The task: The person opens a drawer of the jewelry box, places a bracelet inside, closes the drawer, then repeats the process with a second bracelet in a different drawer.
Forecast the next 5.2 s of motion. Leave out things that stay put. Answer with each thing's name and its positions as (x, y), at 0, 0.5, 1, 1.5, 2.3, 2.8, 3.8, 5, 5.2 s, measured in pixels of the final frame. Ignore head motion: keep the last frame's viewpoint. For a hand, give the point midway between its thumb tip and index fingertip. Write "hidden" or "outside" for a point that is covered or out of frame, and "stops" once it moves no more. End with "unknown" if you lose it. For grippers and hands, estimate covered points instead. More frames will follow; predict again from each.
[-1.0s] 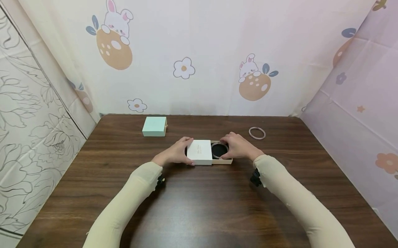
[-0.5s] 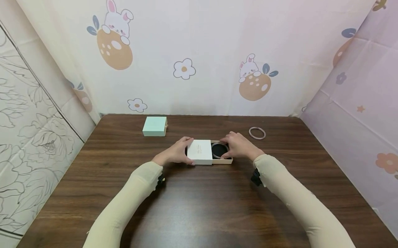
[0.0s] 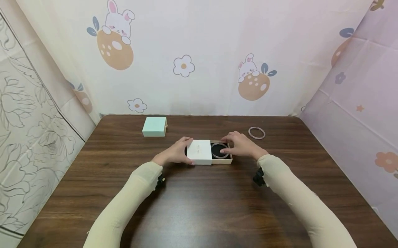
right hand: (228, 147) (240, 145) (239, 152) (239, 153) (235, 154) (233, 153) (228, 153) (225, 153) (224, 153)

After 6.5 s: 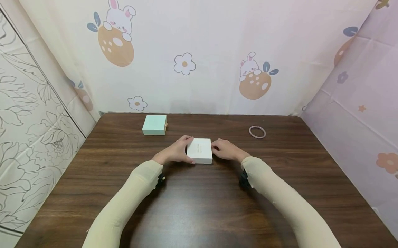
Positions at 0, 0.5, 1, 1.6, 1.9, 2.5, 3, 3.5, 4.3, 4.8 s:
white jewelry box with drawer: (200, 151) (200, 150) (199, 151) (199, 150) (200, 149) (206, 144) (208, 140) (207, 131) (206, 122) (206, 121)
left hand: (200, 149) (200, 150) (196, 156) (198, 157) (198, 153) (200, 143) (200, 136) (202, 130) (204, 122) (204, 121)
right hand: (218, 151) (218, 147) (211, 139) (213, 140) (217, 144) (222, 146) (224, 144) (222, 138) (219, 129) (219, 127)

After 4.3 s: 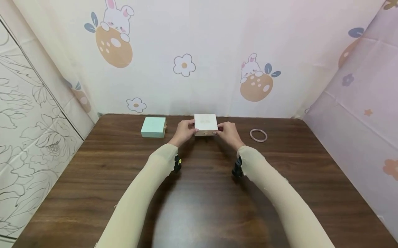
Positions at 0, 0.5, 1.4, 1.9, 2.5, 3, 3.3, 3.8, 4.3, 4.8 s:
left hand: (204, 125) (204, 124) (204, 125) (203, 126) (180, 118) (154, 120) (149, 124) (148, 128) stops
right hand: (220, 131) (220, 130) (219, 130) (223, 132) (217, 127) (190, 129) (178, 130) (168, 131) stops

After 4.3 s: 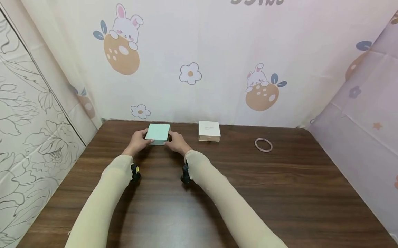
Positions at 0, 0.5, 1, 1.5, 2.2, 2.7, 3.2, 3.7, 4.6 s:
mint green jewelry box with drawer: (158, 134) (157, 134) (159, 136) (163, 135) (175, 141) (187, 146) (198, 151) (205, 156) (207, 162)
left hand: (156, 134) (156, 134) (157, 135) (162, 136) (173, 141) (185, 154) (197, 159) (205, 162) (207, 167)
right hand: (171, 136) (170, 136) (171, 139) (177, 137) (188, 141) (202, 148) (213, 153) (220, 159) (223, 165)

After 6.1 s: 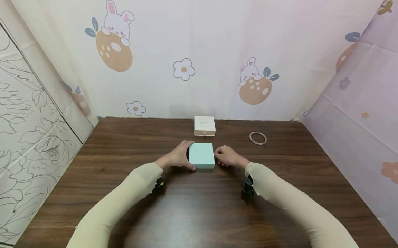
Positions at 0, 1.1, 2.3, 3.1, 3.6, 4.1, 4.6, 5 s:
right hand: (221, 157) (223, 158) (225, 158) (231, 157) (233, 157) (235, 158) stops

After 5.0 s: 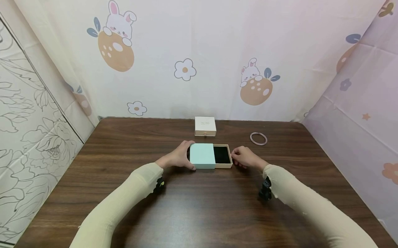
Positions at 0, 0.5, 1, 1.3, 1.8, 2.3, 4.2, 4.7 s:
right hand: (238, 158) (239, 157) (246, 152) (255, 147) (265, 140) (270, 136) stops

